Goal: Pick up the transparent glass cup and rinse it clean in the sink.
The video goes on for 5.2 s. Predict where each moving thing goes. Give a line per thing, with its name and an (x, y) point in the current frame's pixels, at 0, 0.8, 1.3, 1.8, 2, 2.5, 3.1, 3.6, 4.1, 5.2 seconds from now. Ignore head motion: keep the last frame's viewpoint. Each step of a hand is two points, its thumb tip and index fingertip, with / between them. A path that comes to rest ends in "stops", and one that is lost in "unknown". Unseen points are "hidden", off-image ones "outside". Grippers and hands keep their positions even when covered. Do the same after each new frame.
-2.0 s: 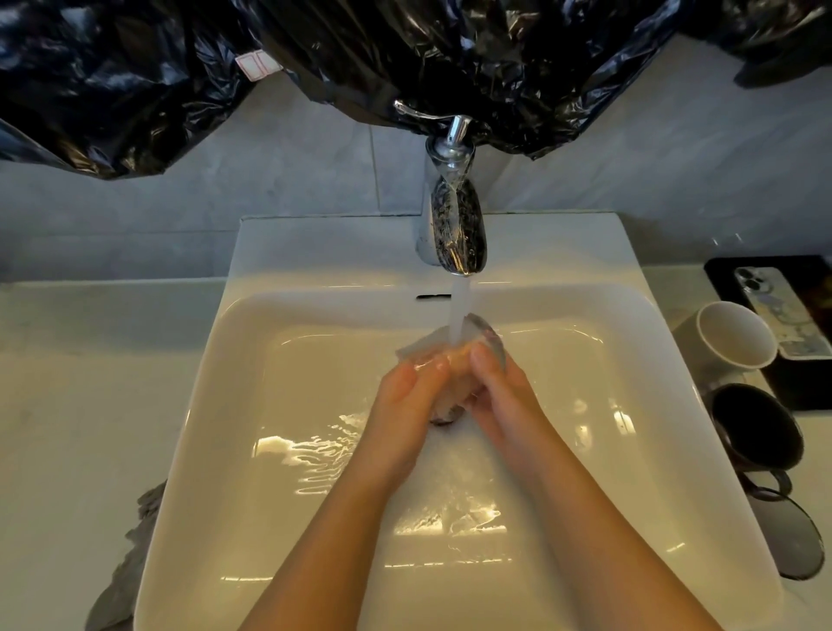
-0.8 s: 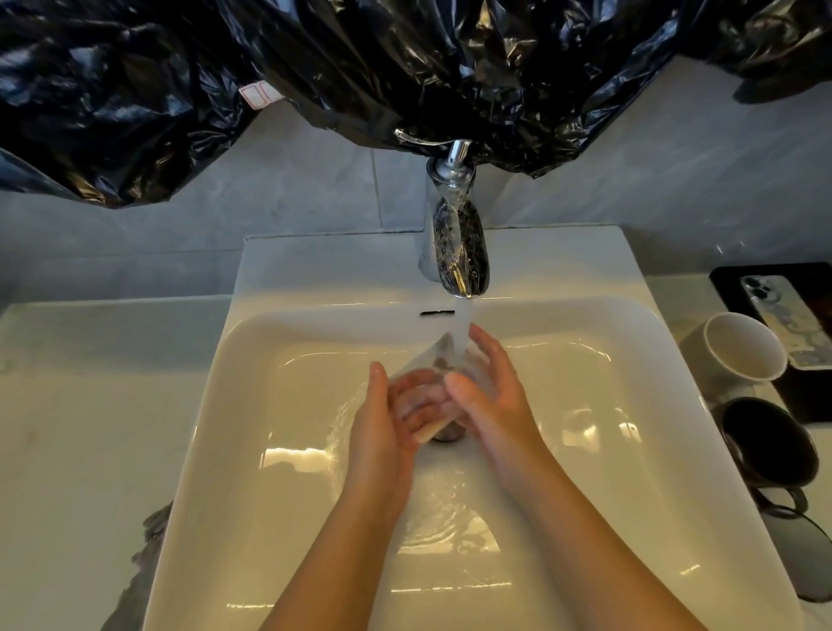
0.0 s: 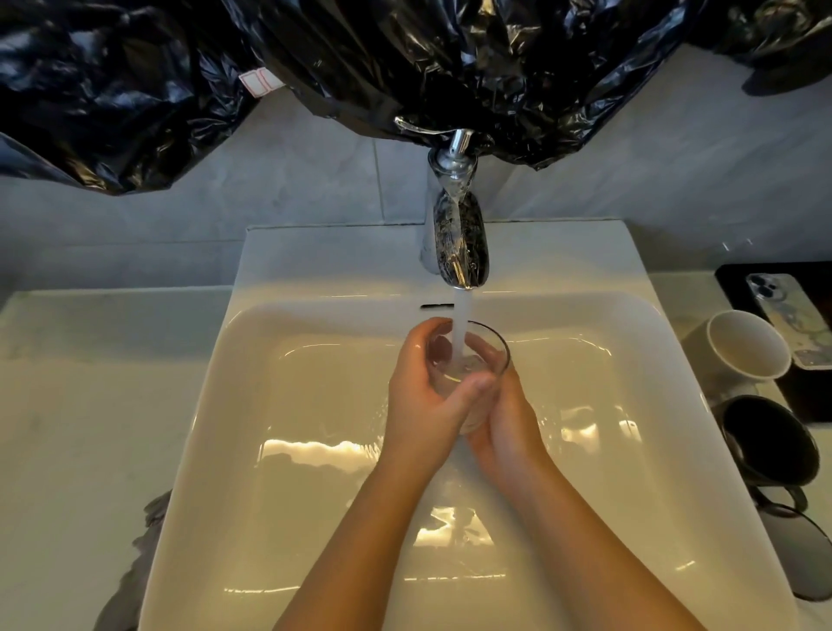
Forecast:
left hand: (488, 371)/(464, 324) (510, 376)/(454, 309) (485, 379)/(464, 381) (487, 395)/(491, 378) (475, 396)/(493, 375) (480, 403)/(497, 378) (486, 393)/(497, 393) (479, 395)/(495, 393) (488, 402)/(492, 391) (420, 341)/(403, 246)
right hand: (485, 351)/(451, 344) (505, 343)/(455, 344) (495, 336)/(451, 350) (491, 341)/(466, 336) (503, 334)/(460, 341) (501, 345)/(458, 344) (498, 354)/(458, 350) (512, 341)/(465, 343) (500, 350)/(459, 345) (483, 338)/(442, 341)

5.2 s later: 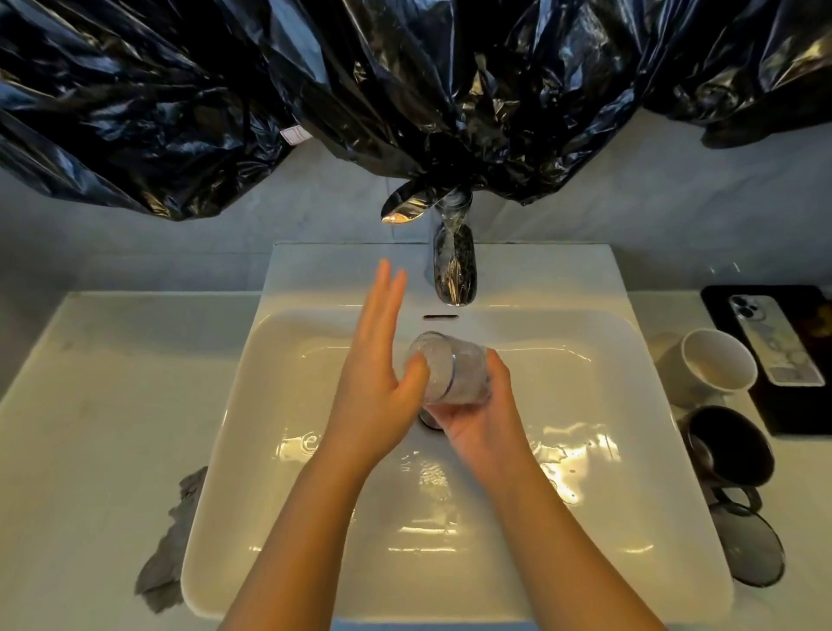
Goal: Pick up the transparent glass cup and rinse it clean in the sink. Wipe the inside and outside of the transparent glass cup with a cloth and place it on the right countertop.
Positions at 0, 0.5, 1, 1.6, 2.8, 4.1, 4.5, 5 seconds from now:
transparent glass cup: (451, 370) (441, 391) (425, 399) (344, 426) (443, 413) (433, 412) (439, 411) (431, 412)
gray cloth: (169, 546) (169, 546) (169, 546) (169, 546) (403, 427) (406, 447) (420, 427) (400, 457)
left hand: (418, 348)/(406, 271) (431, 445)/(409, 376) (404, 446)/(383, 371) (194, 476)/(182, 453) (399, 440)/(423, 402) (431, 445)/(445, 411) (431, 448)/(442, 400) (422, 432)/(432, 406)
right hand: (474, 347)/(440, 348) (435, 378)/(458, 345) (432, 390)/(445, 351) (357, 421)/(358, 396) (454, 403)/(444, 383) (443, 430)/(448, 374) (452, 406)/(452, 376) (437, 425)/(446, 376)

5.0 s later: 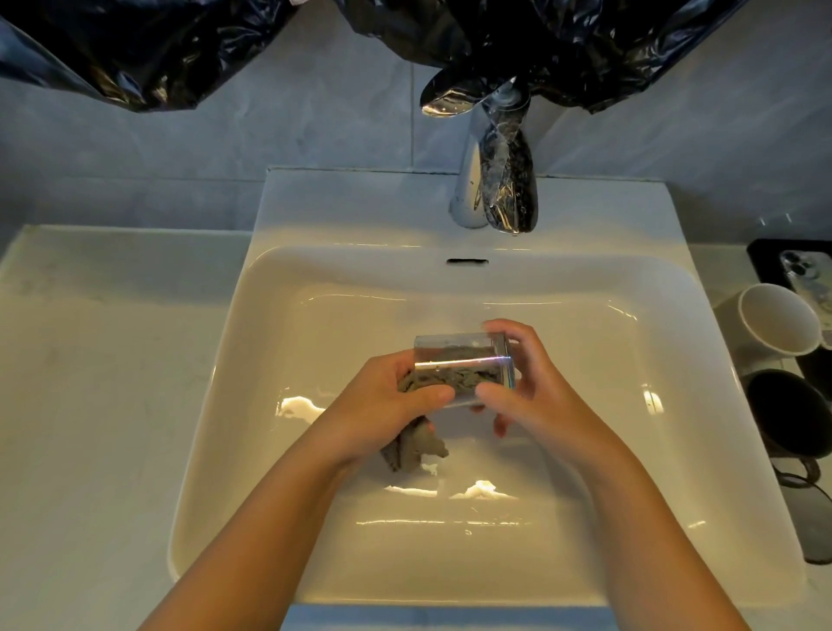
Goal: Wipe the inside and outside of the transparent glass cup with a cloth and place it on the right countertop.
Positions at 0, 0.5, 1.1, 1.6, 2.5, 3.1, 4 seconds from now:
transparent glass cup: (463, 368) (459, 382) (451, 371) (456, 365) (440, 374) (448, 371) (448, 366)
gray cloth: (422, 419) (409, 436) (400, 420) (403, 417) (397, 426) (403, 423) (396, 412)
left hand: (450, 392)/(462, 361) (446, 414)/(460, 379) (438, 402)/(450, 370) (443, 402)/(455, 369) (441, 390)/(443, 370) (443, 382)/(444, 365) (431, 358)/(440, 350)
right hand: (471, 383)/(481, 327) (470, 413)/(473, 349) (462, 417)/(470, 337) (462, 401)/(469, 330) (443, 411)/(450, 344) (450, 394)/(460, 329) (449, 412)/(457, 338)

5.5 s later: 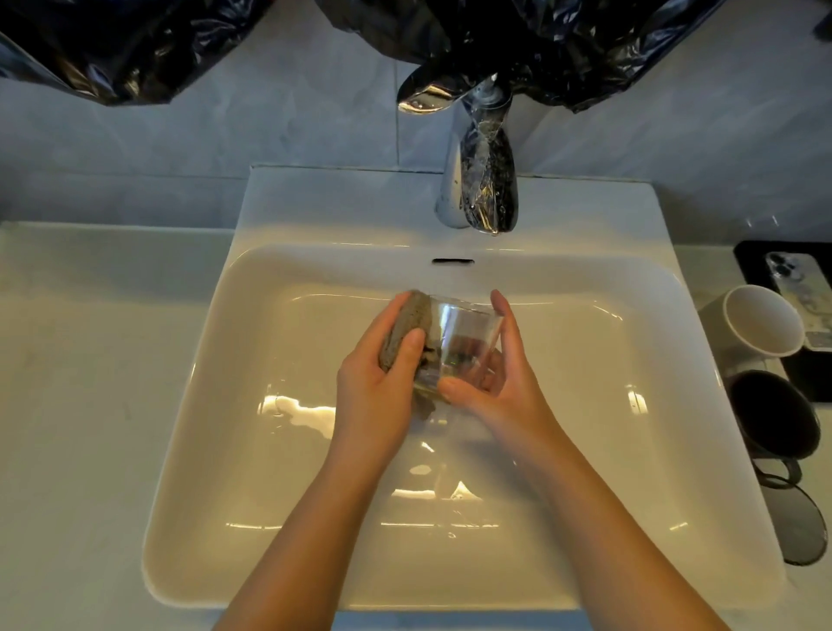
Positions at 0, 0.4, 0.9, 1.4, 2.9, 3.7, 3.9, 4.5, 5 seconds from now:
transparent glass cup: (458, 346) (445, 352) (434, 359) (441, 352) (421, 380) (443, 355) (431, 378) (441, 356) (435, 378)
gray cloth: (407, 336) (398, 376) (403, 415) (404, 415) (383, 359) (415, 436) (387, 376) (402, 420) (392, 391)
left hand: (411, 331)/(410, 292) (405, 332)/(413, 317) (390, 329)/(421, 335) (431, 341)/(434, 345) (370, 310)/(429, 331) (422, 335)/(457, 357) (368, 315)/(433, 343) (433, 350)/(438, 347) (409, 325)/(428, 343)
right hand: (438, 384)/(487, 290) (429, 404)/(469, 303) (418, 427)/(457, 310) (420, 403)/(467, 286) (409, 434)/(435, 321) (423, 420)/(473, 301) (412, 437)/(445, 319) (419, 416)/(486, 283) (417, 434)/(447, 322)

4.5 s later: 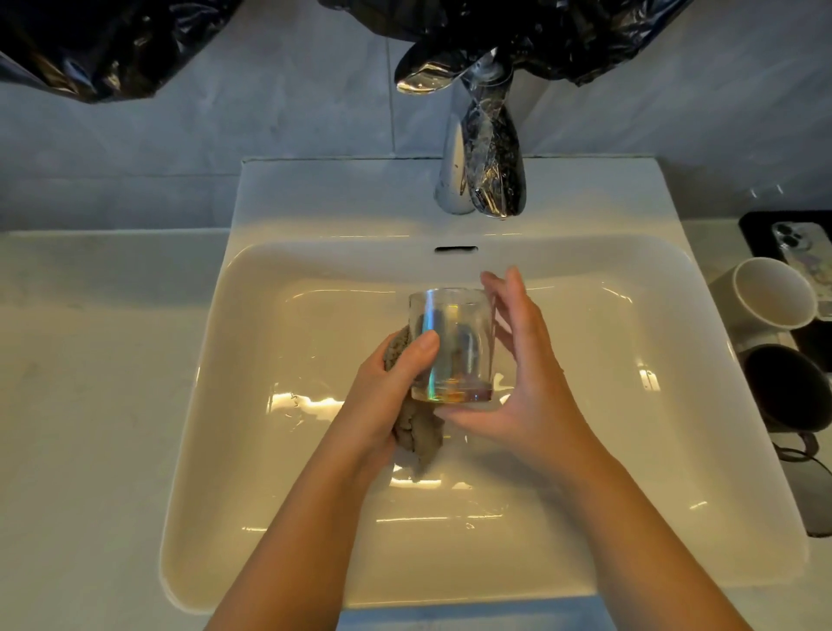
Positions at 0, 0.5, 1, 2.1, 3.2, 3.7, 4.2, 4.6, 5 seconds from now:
transparent glass cup: (451, 346) (447, 369) (452, 354) (478, 346) (475, 339) (450, 364) (451, 350) (479, 360) (483, 357)
gray cloth: (415, 414) (403, 385) (412, 417) (439, 331) (418, 371) (417, 434) (404, 343) (450, 327) (451, 334)
left hand: (444, 340)/(446, 337) (417, 316)/(436, 333) (451, 362)/(447, 349) (422, 357)/(457, 313) (411, 354)/(426, 310) (451, 371)/(438, 351) (390, 328)/(406, 305) (454, 354)/(471, 322) (446, 362)/(471, 344)
right hand: (432, 408)/(494, 269) (431, 427)/(456, 311) (427, 405)/(494, 269) (439, 395)/(487, 297) (440, 399)/(491, 295) (421, 433)/(454, 291) (430, 416)/(469, 300) (436, 404)/(465, 313) (436, 396)/(473, 319)

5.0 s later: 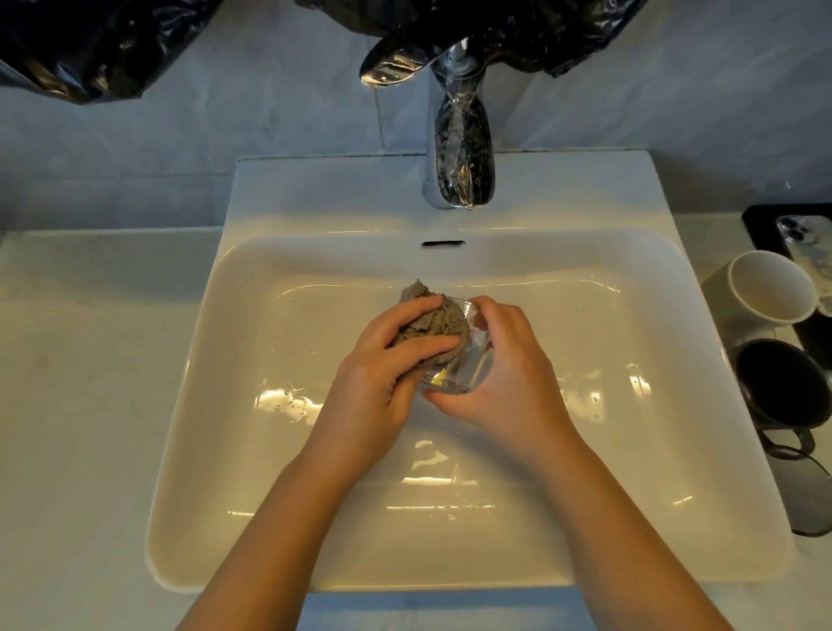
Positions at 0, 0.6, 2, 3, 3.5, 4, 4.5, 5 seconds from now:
transparent glass cup: (464, 349) (442, 328) (435, 336) (441, 324) (443, 325) (453, 307) (457, 306) (437, 329)
gray cloth: (430, 325) (417, 418) (370, 316) (391, 362) (390, 369) (418, 358) (422, 390) (382, 327)
left hand: (425, 353)/(451, 336) (402, 331)/(436, 336) (351, 307)/(363, 269) (372, 314)/(402, 285) (365, 315)/(405, 309) (388, 310)/(430, 308) (401, 343)/(439, 345) (362, 314)/(383, 275)
right hand: (417, 387)/(455, 311) (404, 382)/(469, 286) (420, 374)/(453, 295) (432, 374)/(473, 288) (431, 374)/(471, 292) (432, 349)/(482, 299) (439, 343)/(492, 285) (426, 369)/(463, 300)

